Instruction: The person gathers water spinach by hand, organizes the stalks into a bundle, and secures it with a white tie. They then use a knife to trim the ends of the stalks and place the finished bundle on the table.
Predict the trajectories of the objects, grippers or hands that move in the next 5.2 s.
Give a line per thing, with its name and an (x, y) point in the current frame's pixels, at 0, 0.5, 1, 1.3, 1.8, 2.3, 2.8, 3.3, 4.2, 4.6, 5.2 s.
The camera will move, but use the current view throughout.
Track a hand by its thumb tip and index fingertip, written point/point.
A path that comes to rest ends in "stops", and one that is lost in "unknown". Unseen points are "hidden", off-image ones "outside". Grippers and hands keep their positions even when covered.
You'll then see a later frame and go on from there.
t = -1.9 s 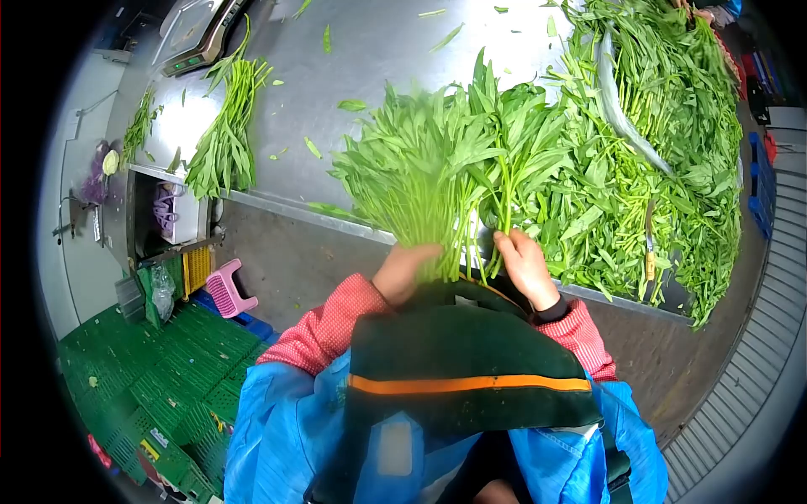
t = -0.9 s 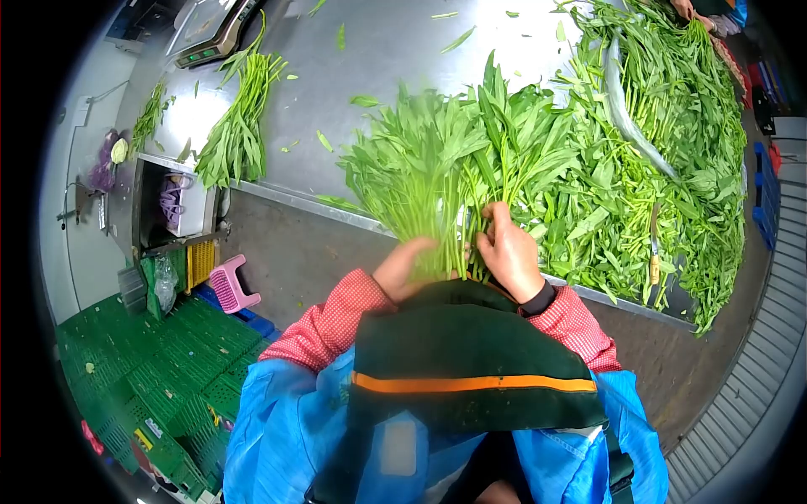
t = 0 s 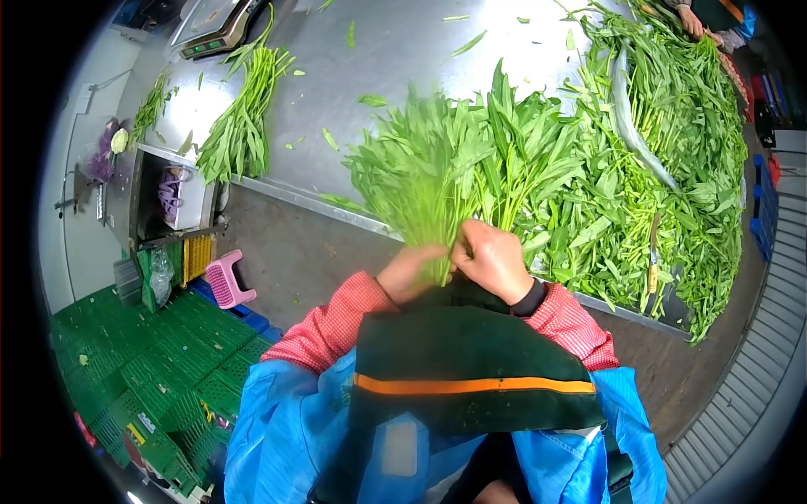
left hand: (442, 249)/(452, 250) (445, 243)/(461, 248) (450, 250)/(462, 239) (449, 251)/(457, 244) (427, 241)/(443, 241) (432, 249)/(451, 242) (443, 253)/(455, 241) (446, 256)/(450, 236) (454, 256)/(458, 244) (459, 254)/(460, 245) (455, 261)/(457, 246)
right hand: (463, 244)/(472, 242) (590, 194)/(598, 175) (474, 230)/(473, 219) (531, 195)/(535, 195) (494, 230)/(499, 210) (478, 233)/(486, 216) (457, 229)/(466, 232) (470, 231)/(475, 239) (486, 215)/(480, 220) (478, 245)/(486, 245) (485, 210)/(497, 215)

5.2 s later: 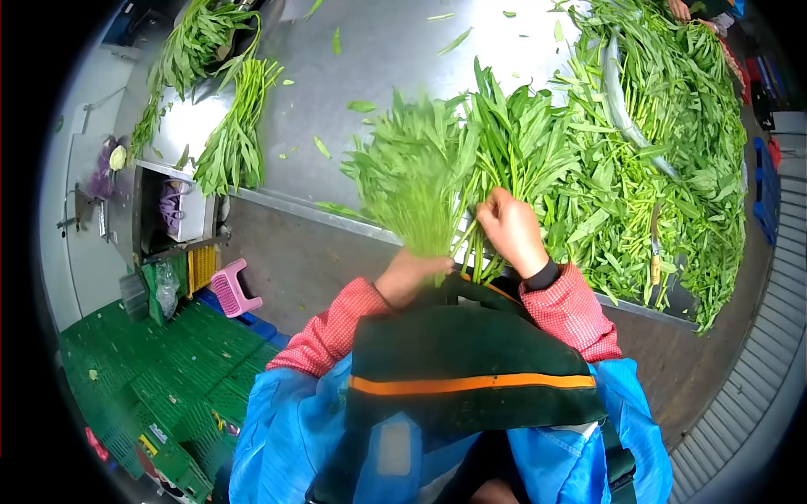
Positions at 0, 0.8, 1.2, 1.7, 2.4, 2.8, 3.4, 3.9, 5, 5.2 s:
large bunch of water spinach: (422, 179) (414, 185) (407, 188) (396, 186) (391, 179) stops
left hand: (450, 262)/(451, 247) (410, 251)/(423, 238) (395, 248)/(405, 236) (413, 251)/(420, 244) (409, 243)/(410, 246) (397, 236)/(421, 234) (404, 238)/(416, 235) (403, 243)/(413, 243) stops
right hand: (477, 209)/(490, 214) (457, 241)/(462, 216) (442, 243)/(444, 222) (415, 211)/(416, 190) (510, 125)/(503, 132) (423, 215)/(424, 188) (461, 222)/(464, 215) (415, 199)/(418, 197) (419, 182)/(425, 189) (427, 180)/(433, 181)

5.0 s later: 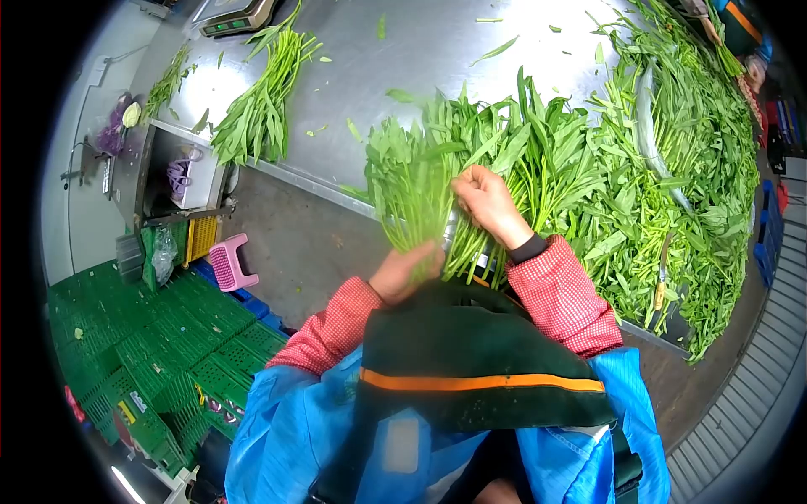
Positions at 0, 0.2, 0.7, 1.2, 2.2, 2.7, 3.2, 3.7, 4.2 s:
large bunch of water spinach: (429, 176) (424, 178) (436, 171) (493, 171) (499, 178) (492, 174) (488, 172) (502, 172) (509, 182)
left hand: (432, 239)/(437, 237) (430, 240)/(434, 240) (441, 237)/(443, 235) (482, 247)/(464, 238) (462, 217)/(490, 226) (457, 224)/(480, 225) (453, 209)/(488, 217) (488, 250)/(495, 239) (513, 272)/(516, 257)
right hand: (455, 180)/(460, 188) (465, 180)/(470, 181) (569, 211)/(574, 214) (522, 244)/(520, 251) (526, 230)/(525, 242) (511, 232)/(505, 245) (500, 235)/(501, 247) (509, 252)/(504, 246) (515, 260)/(518, 263)

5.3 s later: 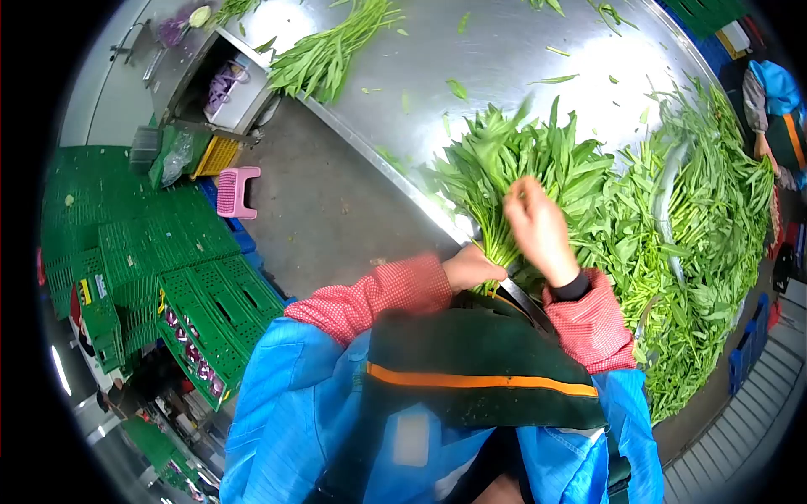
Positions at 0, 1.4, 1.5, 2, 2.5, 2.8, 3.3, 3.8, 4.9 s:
large bunch of water spinach: (507, 186) (533, 194) (533, 193) (570, 137) (631, 74) (539, 79) (432, 38) (372, 2) (528, 1)
left hand: (505, 274)/(508, 264) (521, 271)/(530, 258) (521, 273)/(531, 256) (527, 217)/(530, 207) (519, 94)/(546, 76) (445, 31)/(509, 28) (340, 9)/outside (344, 4)/outside (464, 21)/(476, 23)
right hand: (503, 199)/(512, 198) (524, 280)/(535, 265) (517, 286)/(531, 262) (540, 275)/(551, 248) (566, 251)/(556, 241) (562, 251)/(553, 245) (567, 123)/(586, 107) (388, 97)/(384, 77) (408, 101)/(411, 94)

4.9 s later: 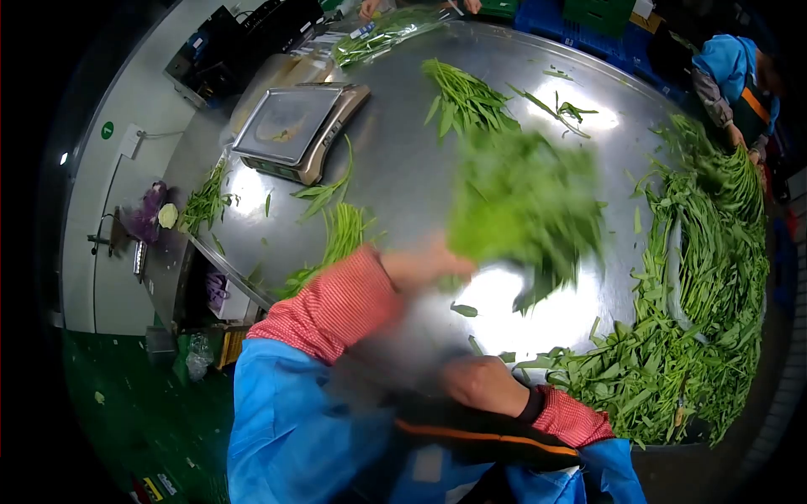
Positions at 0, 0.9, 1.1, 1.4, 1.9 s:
large bunch of water spinach: (520, 212) (491, 188) (480, 201) (517, 168) (467, 187)
left hand: (467, 274)/(477, 261) (429, 178)/(451, 168) (413, 183)/(433, 171) (444, 140)/(471, 116) (389, 171)/(409, 157)
right hand: (450, 385)/(450, 377) (455, 369)/(455, 361) (459, 362)/(460, 356) (457, 356)/(457, 350) (462, 352)/(464, 348)

